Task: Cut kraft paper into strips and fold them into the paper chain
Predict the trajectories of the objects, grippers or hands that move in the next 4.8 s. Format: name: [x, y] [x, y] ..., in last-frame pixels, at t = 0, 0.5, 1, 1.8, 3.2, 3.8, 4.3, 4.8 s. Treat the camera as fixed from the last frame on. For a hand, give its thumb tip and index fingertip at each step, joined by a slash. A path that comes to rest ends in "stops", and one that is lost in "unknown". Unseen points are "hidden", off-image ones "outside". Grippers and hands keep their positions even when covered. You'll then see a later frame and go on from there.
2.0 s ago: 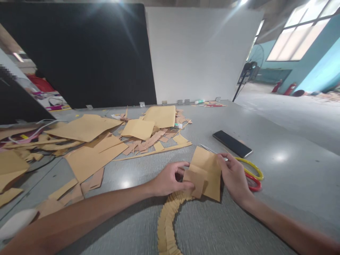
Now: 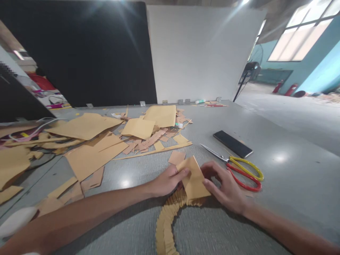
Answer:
yellow kraft paper piece: [193, 178] [193, 176] [195, 174] [195, 172] [196, 168] [191, 171] [197, 175] [192, 175]
left hand: [191, 169]/[188, 184] [191, 169]/[193, 190] [189, 167]/[191, 180] [189, 181]/[189, 175] [187, 176]/[185, 177] [191, 185]/[194, 178] [185, 175]/[185, 177] [190, 182]/[192, 178]
right hand: [201, 181]/[199, 175] [201, 173]/[201, 179] [202, 172]/[201, 180] [214, 176]/[204, 169] [222, 153]/[218, 153] [200, 183]/[196, 180] [213, 175]/[207, 176] [202, 185]/[193, 181]

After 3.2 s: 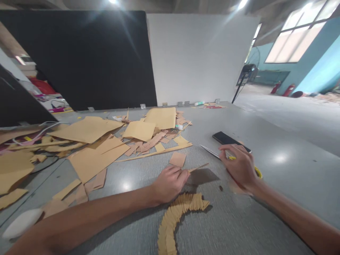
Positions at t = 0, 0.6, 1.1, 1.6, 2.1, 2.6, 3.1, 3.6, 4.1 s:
yellow kraft paper piece: [197, 169] [191, 171] [197, 175] [193, 175] [194, 171] [202, 160] [196, 164] stops
left hand: [188, 176]/[186, 177] [191, 185]/[195, 178] [185, 175]/[186, 177] [191, 182]/[193, 178] [187, 176]/[188, 175] [184, 168]/[187, 163] [184, 166]/[180, 173] [185, 167]/[182, 172] [188, 171]/[185, 175]
right hand: [221, 153]/[217, 154] [201, 182]/[196, 180] [213, 175]/[207, 175] [202, 184]/[193, 181] [206, 175]/[200, 169] [215, 157]/[211, 162] [204, 163]/[206, 158] [207, 160]/[208, 157] [209, 160]/[208, 159]

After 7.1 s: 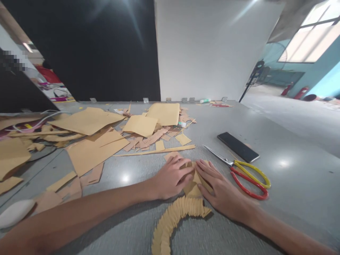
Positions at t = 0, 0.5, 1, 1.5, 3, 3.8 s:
yellow kraft paper piece: [194, 184] [198, 175] [198, 178] [193, 178] [204, 171] [203, 183]
left hand: [191, 176]/[197, 169] [187, 171]/[192, 165] [189, 173]/[196, 165] [188, 180]/[194, 180] [190, 178]/[199, 170] [196, 204]/[208, 170]
right hand: [199, 186]/[193, 164] [204, 175]/[201, 166] [209, 178]/[199, 169] [209, 191]/[193, 179] [215, 165]/[214, 164] [212, 167]/[206, 160]

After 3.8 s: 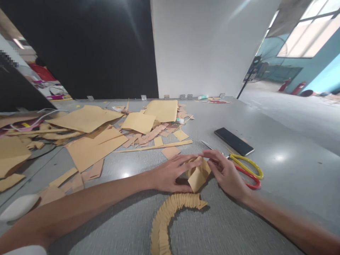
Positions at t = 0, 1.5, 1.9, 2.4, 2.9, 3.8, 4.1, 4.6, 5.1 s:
yellow kraft paper piece: [199, 176] [192, 174] [191, 172] [192, 172] [194, 170] [193, 168] [194, 164] [197, 158] [204, 157]
left hand: [193, 195]/[204, 163] [187, 168]/[193, 166] [186, 168]/[193, 161] [187, 168]/[192, 159] [188, 171]/[191, 159] [188, 171]/[190, 159] [188, 172]/[190, 157] [188, 173]/[192, 166] [185, 171]/[188, 164]
right hand: [208, 161]/[202, 154] [199, 182]/[191, 158] [197, 181]/[190, 158] [196, 180]/[190, 158] [197, 180]/[193, 157] [198, 181]/[194, 159] [200, 181]/[194, 160] [200, 183]/[191, 162] [203, 180]/[197, 160]

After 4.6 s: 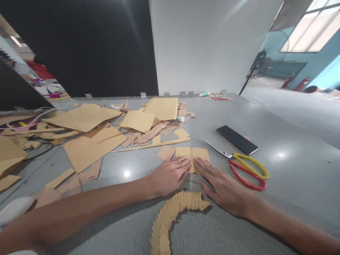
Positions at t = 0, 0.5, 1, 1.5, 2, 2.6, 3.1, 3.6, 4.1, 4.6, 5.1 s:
yellow kraft paper piece: [199, 158] [206, 157] [203, 164] [200, 170] [201, 163] [200, 174] [200, 185] [197, 189] [198, 191] [198, 192] [195, 182]
small pinkish-brown paper square: [166, 152] [166, 152] [168, 152] [177, 162] [200, 175] [191, 181] [204, 171] [201, 175] [200, 175] [200, 176] [199, 168]
yellow kraft paper piece: [183, 156] [181, 156] [181, 159] [181, 159] [181, 159] [178, 157] [178, 169] [176, 190] stops
left hand: [189, 173]/[193, 166] [186, 172]/[189, 164] [173, 155]/[170, 138] [171, 150]/[175, 141] [197, 182]/[198, 174] [195, 178]/[192, 174] [196, 173]/[195, 175] [198, 177]/[197, 176] [197, 175]/[198, 176] [197, 171]/[198, 177] [192, 161]/[188, 170]
right hand: [201, 184]/[192, 162] [204, 180]/[198, 160] [206, 174]/[203, 155] [207, 171]/[206, 152] [210, 172]/[208, 177] [204, 172]/[199, 160] [209, 168]/[211, 170] [203, 171]/[217, 183] [204, 168]/[216, 180] [204, 166]/[211, 179] [210, 178]/[203, 171]

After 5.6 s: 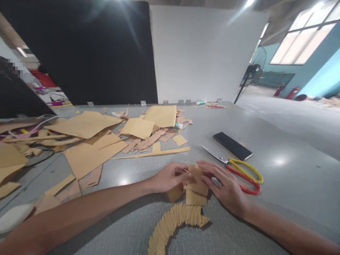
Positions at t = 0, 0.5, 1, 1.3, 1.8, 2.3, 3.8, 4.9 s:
yellow kraft paper piece: [197, 194] [199, 196] [200, 199] [201, 200] [201, 198] [201, 198] [201, 189] [193, 165]
small pinkish-brown paper square: [198, 181] [199, 183] [199, 183] [199, 182] [200, 183] [200, 183] [201, 172] [208, 164]
left hand: [194, 173]/[196, 180] [195, 175]/[196, 180] [195, 174]/[193, 183] [196, 181]/[195, 182] [196, 178]/[194, 183] [196, 177]/[193, 184] [197, 178]/[199, 176] [184, 159]/[185, 155]
right hand: [205, 177]/[198, 167] [202, 174]/[206, 183] [202, 175]/[208, 185] [201, 174]/[205, 183] [201, 174]/[206, 182] [202, 173]/[208, 183] [207, 165]/[205, 171] [205, 163]/[205, 166]

